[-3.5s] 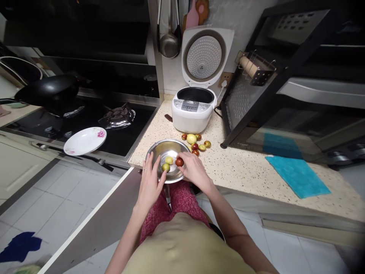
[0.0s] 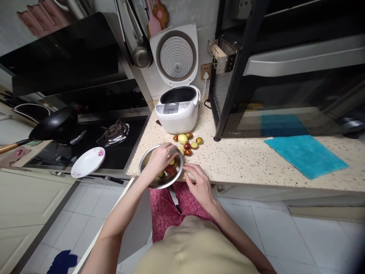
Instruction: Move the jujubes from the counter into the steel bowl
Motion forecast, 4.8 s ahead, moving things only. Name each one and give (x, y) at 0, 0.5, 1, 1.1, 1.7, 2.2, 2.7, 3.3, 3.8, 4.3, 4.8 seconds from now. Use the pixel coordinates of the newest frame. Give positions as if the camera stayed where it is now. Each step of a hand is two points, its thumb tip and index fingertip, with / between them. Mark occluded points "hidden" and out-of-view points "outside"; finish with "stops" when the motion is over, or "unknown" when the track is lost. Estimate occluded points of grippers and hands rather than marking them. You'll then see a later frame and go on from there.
red jujube: (188, 152) (190, 153) (187, 151) (177, 150) (152, 168) (154, 170) hidden hidden (142, 176) stops
yellow jujube with brown spots: (194, 145) (194, 145) (194, 145) (194, 145) (194, 145) (193, 150) (184, 158) (158, 164) (153, 160) (152, 162) (138, 169)
left hand: (177, 154)/(177, 151) (190, 155)/(188, 152) (187, 154)/(190, 149) (178, 154)/(182, 149) (151, 170)/(155, 169) (154, 173)/(155, 171) (164, 169)/(166, 158) (166, 167)/(164, 160) (156, 162)/(158, 159) (156, 163)/(158, 161) (152, 164)/(148, 155)
right hand: (187, 173)/(181, 169) (200, 169)/(194, 166) (208, 166)/(202, 163) (207, 165)/(202, 162) (197, 150)/(192, 143) (195, 152)/(192, 148) (187, 162)/(184, 156) (173, 170)/(167, 161) (187, 165)/(184, 158) (202, 146)/(198, 139) (199, 145)/(196, 142)

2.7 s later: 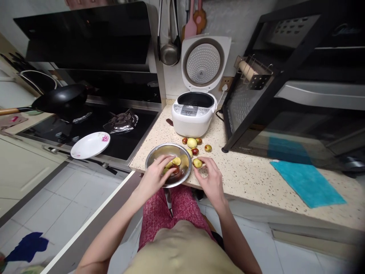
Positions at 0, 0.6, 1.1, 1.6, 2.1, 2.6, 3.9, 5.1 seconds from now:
yellow jujube with brown spots: (197, 163) (175, 164) (165, 158) (166, 160) (159, 164) stops
olive-yellow jujube: (208, 148) (208, 148) (208, 148) (208, 149) (209, 150) (190, 152) (166, 162) (166, 162)
dark red and yellow jujube: (195, 151) (195, 151) (195, 151) (195, 151) (195, 151) hidden (195, 151) (180, 164)
left hand: (174, 169)/(177, 159) (176, 168)/(175, 160) (162, 160)/(165, 157) (162, 161)/(165, 159) (159, 161)/(156, 151) (165, 168)/(159, 157) (167, 175)/(162, 161) (169, 177)/(166, 163)
right hand: (197, 167)/(196, 161) (183, 172)/(180, 162) (197, 170)/(195, 163) (211, 154)/(208, 146) (207, 152)/(204, 148) (188, 155)/(187, 150) (195, 153)/(193, 150) (186, 165)/(178, 166)

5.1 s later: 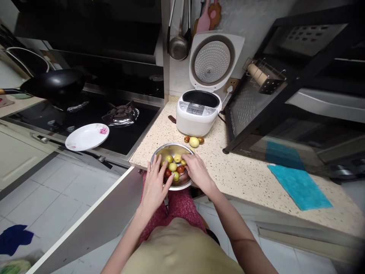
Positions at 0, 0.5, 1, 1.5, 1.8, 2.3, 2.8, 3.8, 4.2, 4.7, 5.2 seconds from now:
brown-green jujube: (201, 140) (201, 140) (203, 144) (205, 150) (187, 167) (183, 176) stops
small red and yellow jujube: (187, 139) (187, 139) (187, 139) (187, 139) (187, 139) (187, 139) (187, 139) (185, 152) (186, 166) stops
right hand: (188, 164)/(180, 163) (205, 150)/(197, 144) (206, 147)/(202, 140) (204, 152)/(201, 147) (187, 170)/(183, 165) (183, 177)/(179, 175) (193, 142)/(188, 144) (186, 156)/(183, 152) (187, 167)/(184, 168) (189, 159)/(187, 160) (194, 144)/(195, 140)

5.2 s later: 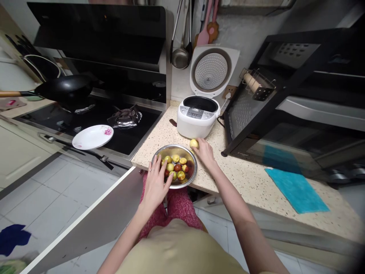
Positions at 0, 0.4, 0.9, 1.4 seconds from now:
large pale yellow jujube: (194, 144) (195, 143) (176, 159) (175, 160)
right hand: (193, 146)/(194, 143) (194, 147)/(195, 141) (177, 165)/(172, 156) (188, 152)/(183, 147)

